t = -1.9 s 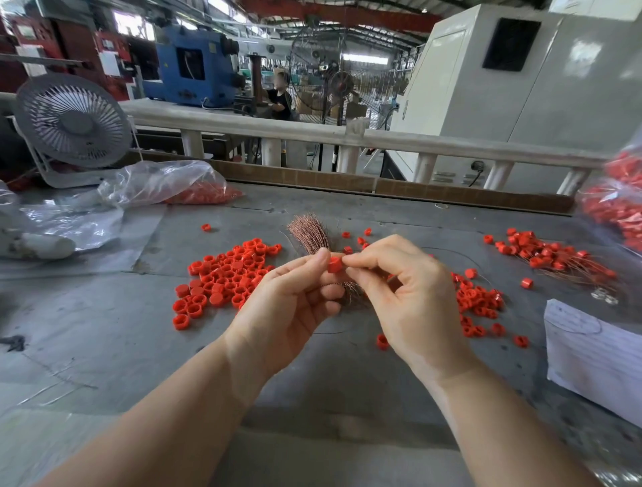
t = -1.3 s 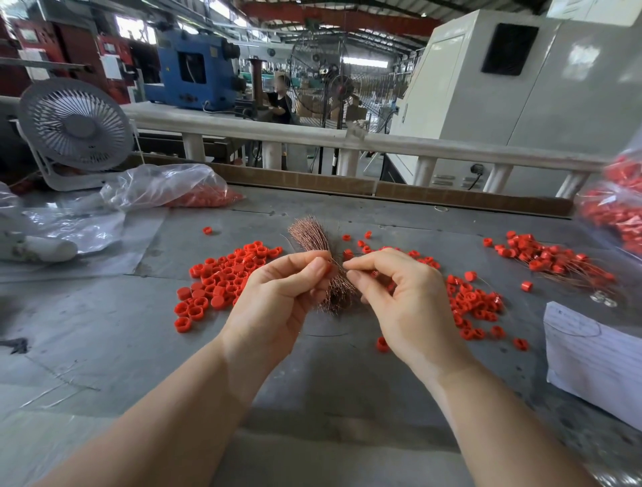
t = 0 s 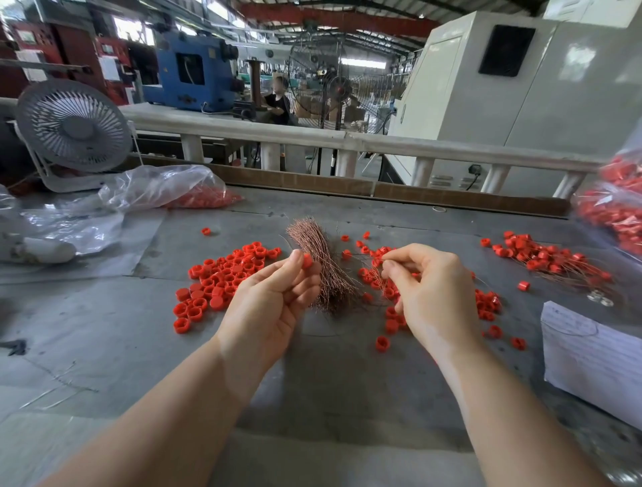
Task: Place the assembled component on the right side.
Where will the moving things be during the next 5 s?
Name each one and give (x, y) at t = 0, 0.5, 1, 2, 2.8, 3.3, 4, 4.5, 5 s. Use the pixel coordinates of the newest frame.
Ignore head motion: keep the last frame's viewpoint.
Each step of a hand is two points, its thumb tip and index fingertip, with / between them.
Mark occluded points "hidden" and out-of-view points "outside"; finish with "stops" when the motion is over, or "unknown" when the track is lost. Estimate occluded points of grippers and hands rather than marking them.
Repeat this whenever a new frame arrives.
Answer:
assembled red seal with copper wire: (306, 260) (405, 204) hidden hidden hidden hidden hidden hidden hidden
left hand: (302, 253)/(315, 258) (321, 262)/(329, 270) (331, 270)/(341, 280) (343, 290)/(347, 290) (290, 280)/(294, 270) (293, 280)/(297, 271) (276, 286)/(289, 275) (294, 270)/(292, 264) (319, 279)/(325, 273)
right hand: (386, 261)/(377, 264) (444, 241)/(441, 243) (506, 269)/(507, 264) (349, 298)/(337, 290) (344, 298)/(333, 291) (342, 299)/(333, 293) (344, 300)/(334, 293) (347, 299)/(338, 292) (409, 275)/(395, 268)

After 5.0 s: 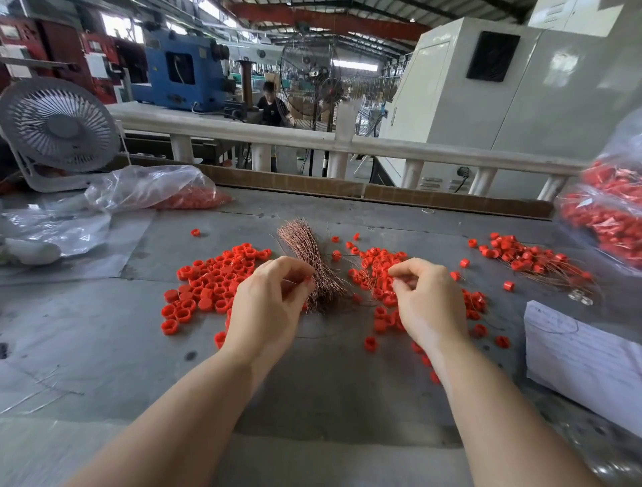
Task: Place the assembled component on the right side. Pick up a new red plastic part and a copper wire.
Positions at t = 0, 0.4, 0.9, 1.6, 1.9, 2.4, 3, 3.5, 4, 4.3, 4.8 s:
red plastic cap: (288, 287) (297, 296) (303, 297) (327, 287) (338, 291) (350, 303) (352, 305) (358, 328) (362, 346) (363, 347) (366, 351)
thin copper wire: hidden hidden (379, 276) (356, 258) (361, 257) (366, 260) (368, 270) (394, 270) (390, 279) (396, 282) (381, 276)
left hand: (309, 280)/(315, 273) (319, 292)/(325, 286) (325, 296)/(331, 289) (330, 286)/(337, 276) (336, 291)/(348, 282) (344, 307)/(359, 299) (347, 307)/(363, 295) (356, 329)/(366, 323) (362, 343)/(373, 341) (361, 348)/(370, 348) (364, 355)/(378, 352)
right hand: (398, 276)/(385, 268) (388, 288)/(362, 275) (383, 269)/(385, 255) (366, 261)/(358, 255) (373, 258)/(364, 254) (373, 260)/(363, 260) (371, 257)/(397, 249) (403, 250)/(419, 242) (423, 242)/(432, 239) (428, 239)/(431, 238) (458, 240)/(462, 238)

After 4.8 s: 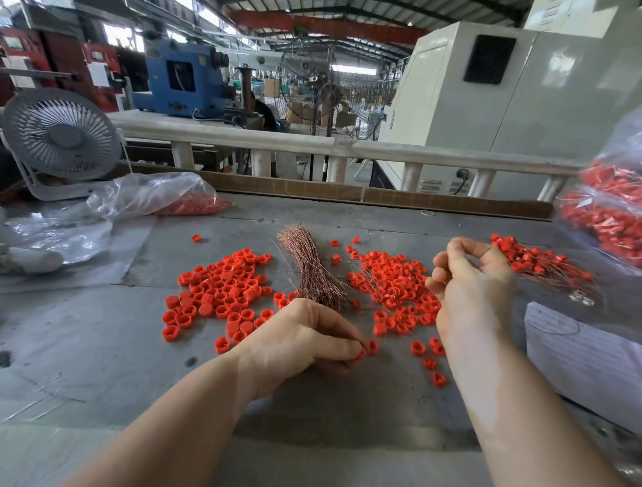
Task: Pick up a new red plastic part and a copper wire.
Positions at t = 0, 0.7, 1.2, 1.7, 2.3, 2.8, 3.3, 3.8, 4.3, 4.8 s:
red plastic cap: (361, 351) (339, 297) hidden hidden (330, 278) stops
thin copper wire: (376, 278) (354, 269) (337, 277) (331, 284) (347, 276) (347, 271) (345, 270) (341, 274) stops
left hand: (359, 356)/(373, 353) (335, 296)/(340, 282) (329, 285)/(335, 276) (328, 283)/(333, 284) (329, 290)/(339, 266) (328, 286)/(341, 265) (327, 283)/(337, 263) (328, 288)/(341, 264) stops
right hand: (452, 241)/(455, 239) (360, 262)/(360, 263) (338, 271)/(337, 275) (330, 280)/(328, 282) (344, 270)/(346, 274) (345, 268)/(349, 275) (343, 269)/(344, 274) (336, 274)/(339, 279) stops

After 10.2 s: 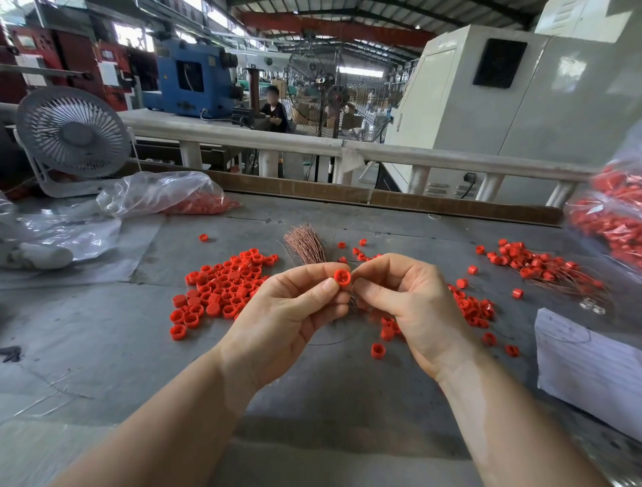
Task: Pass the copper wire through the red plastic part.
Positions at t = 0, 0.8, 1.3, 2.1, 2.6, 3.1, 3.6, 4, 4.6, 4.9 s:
thin copper wire: (353, 286) (351, 293) (348, 293) (350, 294) (353, 295) (353, 294) (352, 295) stops
left hand: (338, 288)/(357, 274) (335, 283)/(351, 269) (332, 289)/(343, 280) (334, 290)/(343, 279) (336, 293)/(351, 280) (338, 292)/(353, 280) (337, 292)/(353, 281) (336, 295)/(352, 284) (338, 295)/(355, 283) (340, 294)/(357, 280)
right hand: (345, 281)/(348, 280) (340, 297)/(345, 289) (394, 292)/(387, 291) (433, 297)/(416, 293) (422, 304)/(415, 303) (414, 301)/(415, 300) (374, 275)/(373, 264) (371, 276)/(371, 266) (370, 290)/(371, 279) (363, 286)/(362, 271)

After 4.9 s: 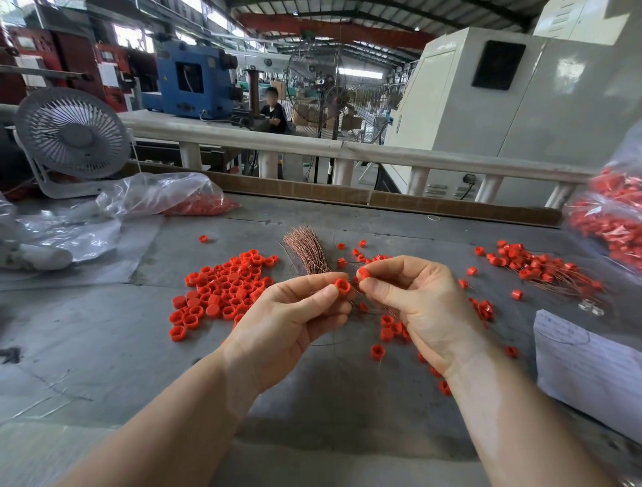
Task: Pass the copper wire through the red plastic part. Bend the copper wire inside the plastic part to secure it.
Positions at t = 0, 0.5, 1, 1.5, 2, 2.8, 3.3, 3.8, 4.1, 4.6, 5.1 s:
thin copper wire: (353, 299) (349, 299) hidden hidden hidden hidden hidden (328, 335) stops
small red plastic insert: (362, 273) (350, 275) (351, 278) (352, 279) (353, 273) (345, 279) (343, 281) stops
left hand: (338, 293)/(355, 280) (336, 287)/(349, 279) (336, 290)/(349, 279) (337, 292)/(350, 280) (335, 289)/(348, 275) (336, 288)/(348, 275) (337, 290)/(349, 276) (336, 291)/(345, 277) stops
right hand: (361, 286)/(360, 271) (347, 284)/(348, 270) (345, 288)/(350, 277) (345, 290)/(353, 279) (349, 278)/(350, 269) (343, 284)/(344, 276) (342, 289)/(341, 280) (340, 293)/(340, 286) (339, 293)/(340, 288) (340, 291)/(338, 287) (341, 285)/(336, 283)

